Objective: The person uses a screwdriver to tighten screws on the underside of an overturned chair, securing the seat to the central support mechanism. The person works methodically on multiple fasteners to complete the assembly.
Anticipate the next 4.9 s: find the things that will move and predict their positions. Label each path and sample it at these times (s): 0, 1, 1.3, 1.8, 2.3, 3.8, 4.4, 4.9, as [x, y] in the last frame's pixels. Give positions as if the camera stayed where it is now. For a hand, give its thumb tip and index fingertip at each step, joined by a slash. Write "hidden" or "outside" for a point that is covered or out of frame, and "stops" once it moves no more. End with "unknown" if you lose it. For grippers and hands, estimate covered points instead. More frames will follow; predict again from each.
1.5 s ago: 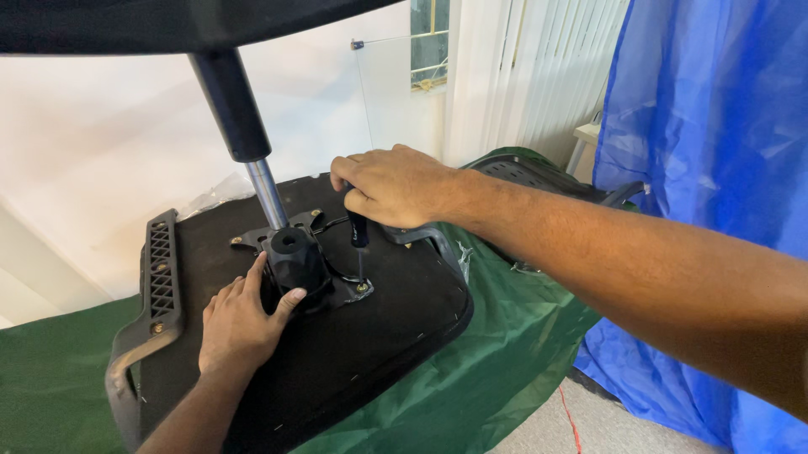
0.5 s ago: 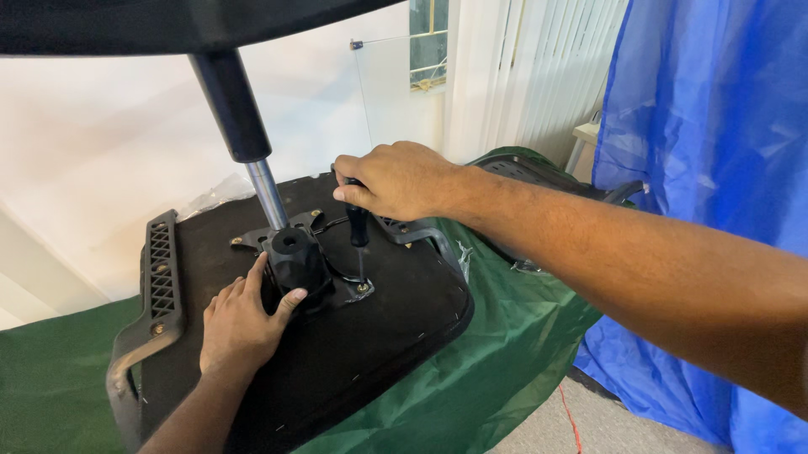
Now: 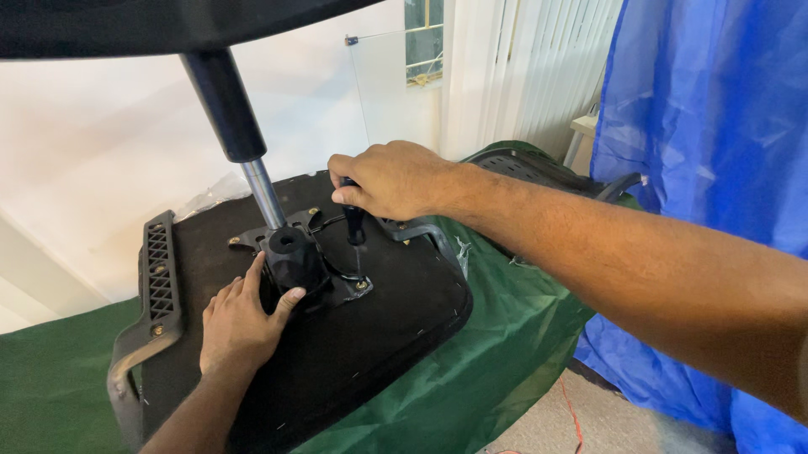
right hand: [337, 198]/[349, 192] [362, 196]/[365, 186] [347, 203]/[353, 189] [343, 198]/[343, 184] [371, 201]/[372, 191] [336, 201]/[352, 190] [338, 201]/[351, 195] [345, 205]/[349, 198]

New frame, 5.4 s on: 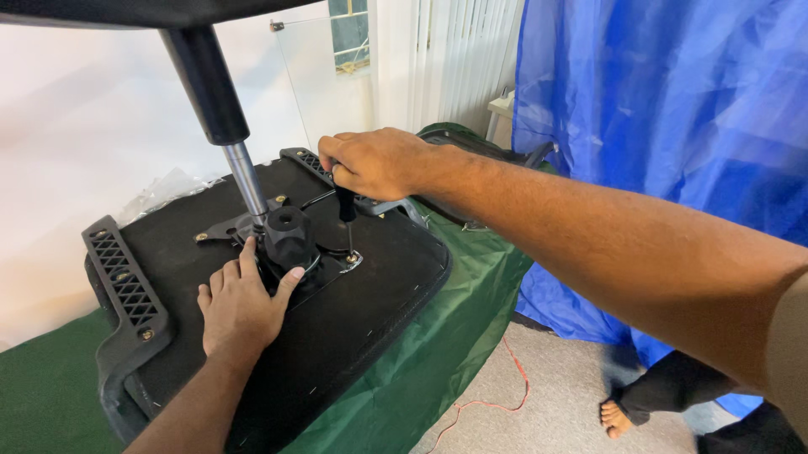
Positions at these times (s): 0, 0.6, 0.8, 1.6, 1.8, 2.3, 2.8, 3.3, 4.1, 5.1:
right hand: [338, 172]/[336, 168] [339, 177]/[337, 168] [334, 182]/[337, 174] [331, 179]/[341, 168] [334, 176]/[340, 170] [334, 172]/[346, 167] [328, 177]/[340, 169] [327, 175]/[336, 171] [322, 179]/[336, 169] [330, 174]/[333, 170]

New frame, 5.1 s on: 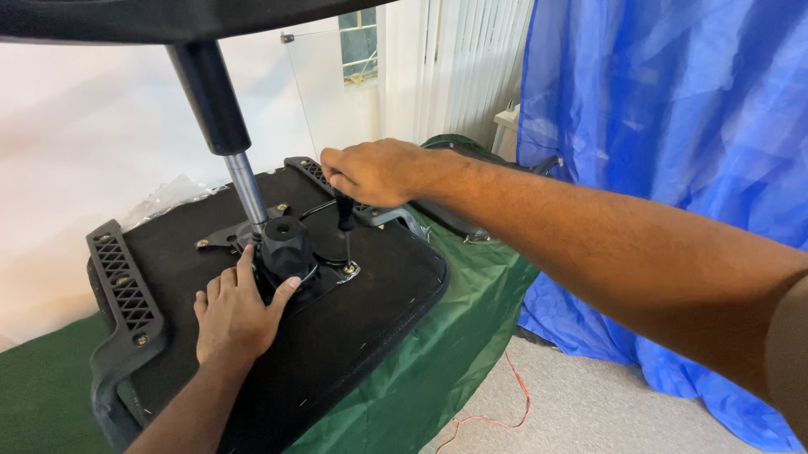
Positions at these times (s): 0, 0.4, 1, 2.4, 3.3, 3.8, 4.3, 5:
right hand: [334, 182]/[338, 178] [341, 187]/[341, 180] [339, 191]/[337, 183] [332, 190]/[335, 190] [313, 173]/[315, 181] [293, 162]/[327, 174] [305, 156]/[307, 167] [305, 160]/[336, 181]

